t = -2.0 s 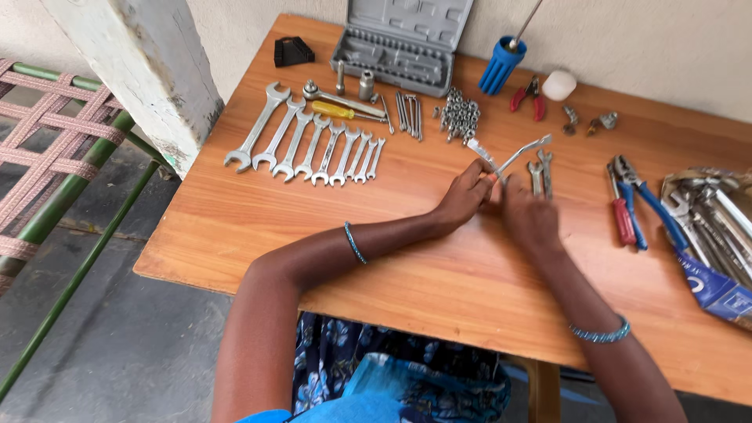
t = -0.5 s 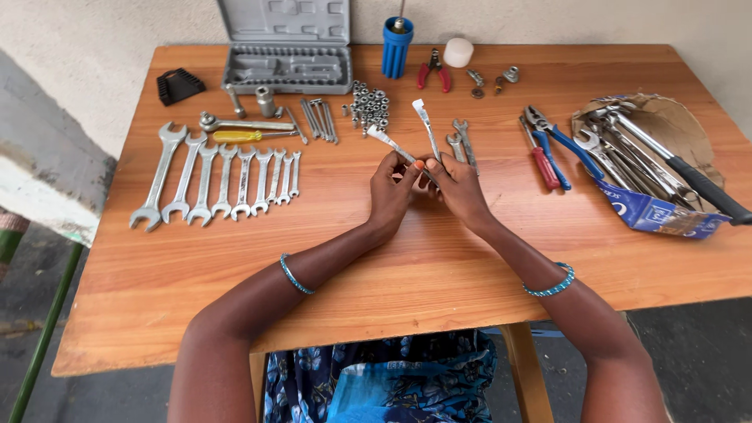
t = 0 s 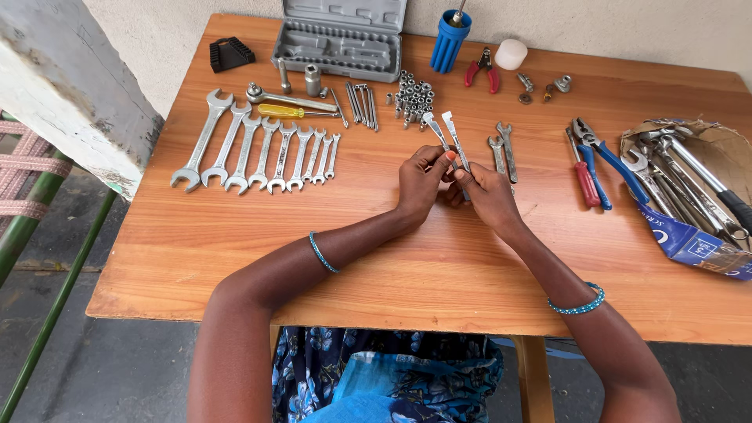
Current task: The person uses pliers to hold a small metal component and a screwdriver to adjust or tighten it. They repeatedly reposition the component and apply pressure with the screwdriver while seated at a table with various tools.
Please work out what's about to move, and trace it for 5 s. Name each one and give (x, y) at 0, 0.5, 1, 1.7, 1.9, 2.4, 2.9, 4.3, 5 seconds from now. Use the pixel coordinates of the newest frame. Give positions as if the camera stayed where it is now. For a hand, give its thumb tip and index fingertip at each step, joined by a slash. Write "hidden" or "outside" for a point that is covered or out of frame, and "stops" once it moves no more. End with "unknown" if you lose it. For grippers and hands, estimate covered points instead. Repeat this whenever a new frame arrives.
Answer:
silver offset ring spanner: (444, 142) (452, 149) (494, 138) (727, 159) (723, 158) (689, 184) hidden hidden hidden
silver offset ring spanner: (461, 152) (457, 151) (499, 138) (734, 160) (729, 159) (694, 184) hidden hidden hidden
red-handled screwdriver: (582, 170) (582, 170) (582, 170) (582, 170) (582, 170) (582, 170) (582, 170) (572, 153) (601, 144)
left hand: (453, 155)/(456, 157) (455, 156)/(462, 157) (469, 157)/(465, 133) (600, 266)/(611, 250) (605, 283)/(618, 266) (601, 274)/(619, 254) (526, 164)/(539, 149) (553, 138)/(556, 135) (570, 132)/(578, 125)
right hand: (456, 171)/(448, 179) (453, 175)/(450, 183) (494, 153)/(488, 161) (733, 172)/(716, 181) (729, 174)/(714, 182) (698, 203)/(701, 202) (701, 199)/(712, 200) (575, 166)/(570, 159) (601, 163)/(592, 156)

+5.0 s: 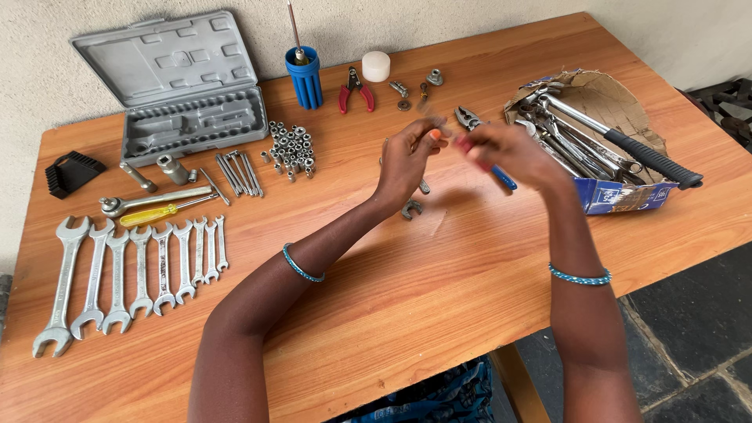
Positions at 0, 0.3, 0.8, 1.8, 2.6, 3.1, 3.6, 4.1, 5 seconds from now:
red-handled screwdriver: (461, 141) (552, 81) (579, 133) (580, 163) stops
blue-handled pliers: (482, 135) (482, 135) (485, 140) (463, 132) (394, 88) (398, 78) (400, 153) (385, 178) (383, 178)
left hand: (435, 132)/(441, 122) (458, 146)/(461, 135) (482, 182)/(493, 169) (462, 133)/(467, 129) (373, 119)/(392, 139) (380, 122)/(386, 127) (388, 177)/(386, 163) (374, 192)/(374, 176) (372, 191)/(374, 179)
right hand: (476, 152)/(467, 146) (549, 90)/(543, 90) (580, 134)/(592, 135) (496, 135)/(490, 144) (422, 127)/(413, 146) (414, 131)/(413, 133) (401, 164)/(402, 159) (387, 176)/(380, 165) (380, 180)/(372, 170)

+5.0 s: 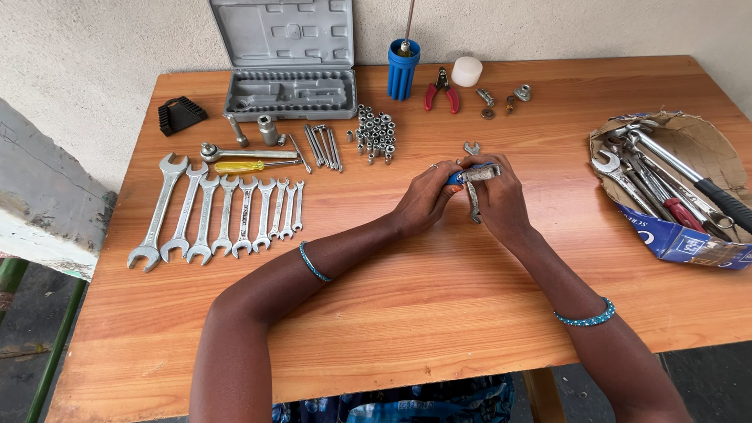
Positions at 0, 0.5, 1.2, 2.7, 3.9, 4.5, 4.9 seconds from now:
red-handled screwdriver: (673, 204) (673, 204) (673, 204) (680, 190) (500, 189) (502, 187) (491, 176)
blue-handled pliers: (470, 176) (461, 169) (465, 158) (456, 153) (456, 154) (453, 151) (442, 144)
left hand: (461, 185)/(464, 174) (458, 182)/(458, 171) (456, 176)/(454, 160) (452, 170)/(450, 152) (447, 170)/(449, 147) (443, 168)/(445, 143) (438, 161)/(439, 140)
right hand: (470, 177)/(466, 165) (463, 177)/(469, 171) (486, 179)/(491, 170) (668, 195)/(678, 187) (512, 202)/(505, 183) (493, 184)/(485, 169) (485, 182)/(487, 169)

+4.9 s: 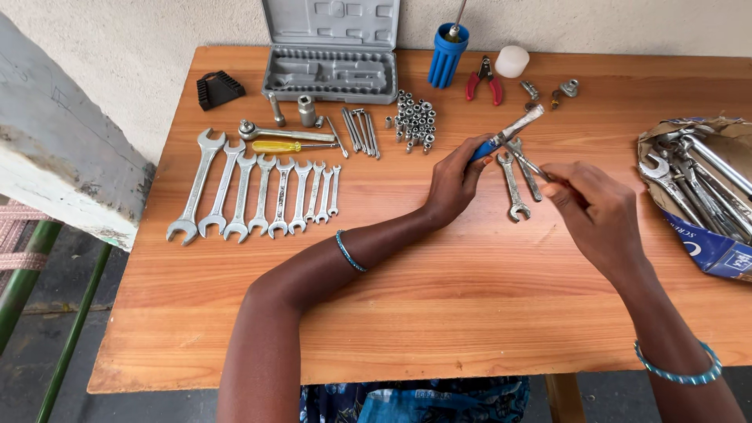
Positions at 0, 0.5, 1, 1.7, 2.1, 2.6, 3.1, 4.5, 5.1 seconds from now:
red-handled screwdriver: (552, 180) (548, 201) (544, 181) (553, 184) stops
blue-handled pliers: (495, 141) (482, 126) (481, 128) (469, 171) (467, 185) stops
metal screwdriver shaft: (461, 12) (461, 12) (461, 12) (461, 12) (461, 12) (461, 12) outside (561, 129) (491, 166)
yellow screwdriver handle: hidden hidden hidden hidden hidden hidden hidden (455, 24) (435, 137)
left hand: (488, 158)/(490, 137) (476, 147)/(471, 138) (475, 149)/(470, 140) (469, 171)/(474, 185) (470, 195)/(450, 212) (473, 193)/(451, 203) (457, 152)/(451, 164) (453, 5)/(455, 0) (438, 105)/(435, 99)
right hand: (543, 185)/(546, 172) (541, 207)/(539, 191) (542, 193)/(543, 175) (490, 207)/(486, 206) (490, 215)/(492, 218) (500, 139)/(508, 133) outside (557, 132)/(552, 128) (488, 162)/(482, 157)

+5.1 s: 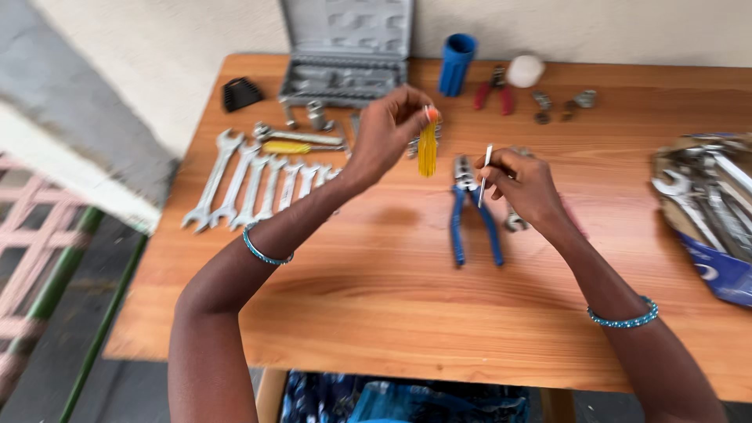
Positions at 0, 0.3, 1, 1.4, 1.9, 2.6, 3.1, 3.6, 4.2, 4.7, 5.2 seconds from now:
metal screwdriver shaft: (485, 174) (423, 188) (406, 176) stops
yellow screwdriver handle: (428, 143) (377, 182) (352, 184) (357, 175) (362, 179) (366, 182) (377, 198) (380, 201) (385, 202) (382, 201) (378, 197)
left hand: (430, 113)/(428, 107) (387, 170)/(381, 158) (354, 170)/(360, 158) (368, 181)/(365, 164) (373, 187)/(370, 173) (375, 193)/(372, 178) (385, 208)/(382, 190) (386, 215)/(384, 191) (389, 215)/(384, 191) (385, 214)/(384, 190) (385, 209)/(383, 186)
right hand: (482, 170)/(477, 165) (415, 181)/(417, 171) (380, 143)/(381, 138) (371, 163)/(354, 151) (374, 170)/(368, 159) (386, 170)/(382, 170) (382, 117)/(374, 112) (392, 122)/(377, 124) (377, 134)/(384, 129) (375, 134)/(387, 136) (378, 137)/(396, 138)

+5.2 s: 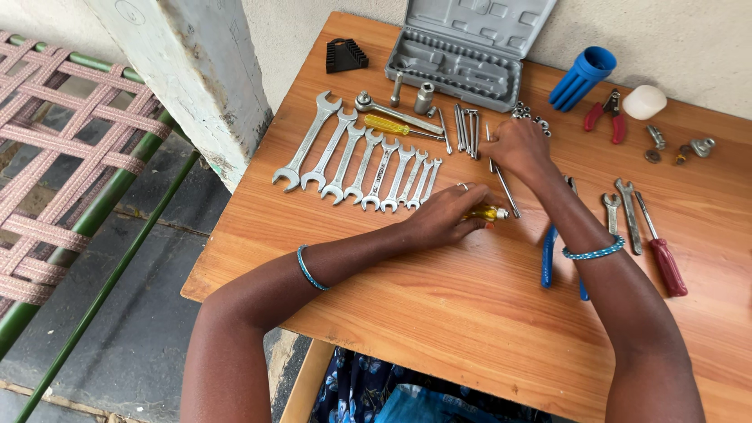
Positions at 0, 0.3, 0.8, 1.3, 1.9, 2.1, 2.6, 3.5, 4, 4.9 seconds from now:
yellow screwdriver handle: (485, 213) (469, 193) (471, 207) (474, 210) (476, 213) (480, 216) (480, 223) (488, 226) (491, 232) (489, 238)
metal screwdriver shaft: (489, 148) (514, 157) (524, 207) (560, 211) (552, 210) (551, 214) (546, 211) (559, 223) (556, 228) (562, 232)
left hand: (488, 226)/(495, 203) (482, 205)/(482, 184) (483, 219)/(482, 198) (485, 223)/(485, 203) (487, 226)/(493, 203) (490, 232)/(494, 211) (493, 230)/(498, 225) (499, 237)/(504, 224) (504, 233)/(502, 242) (497, 226)/(496, 253)
right hand: (483, 147)/(501, 151) (515, 155)/(515, 159) (520, 220)/(528, 214) (549, 213)/(553, 202) (545, 212)/(550, 201) (543, 214)/(547, 203) (529, 214)/(538, 206) (568, 222)/(568, 206) (573, 219)/(571, 218) (586, 219)/(582, 216)

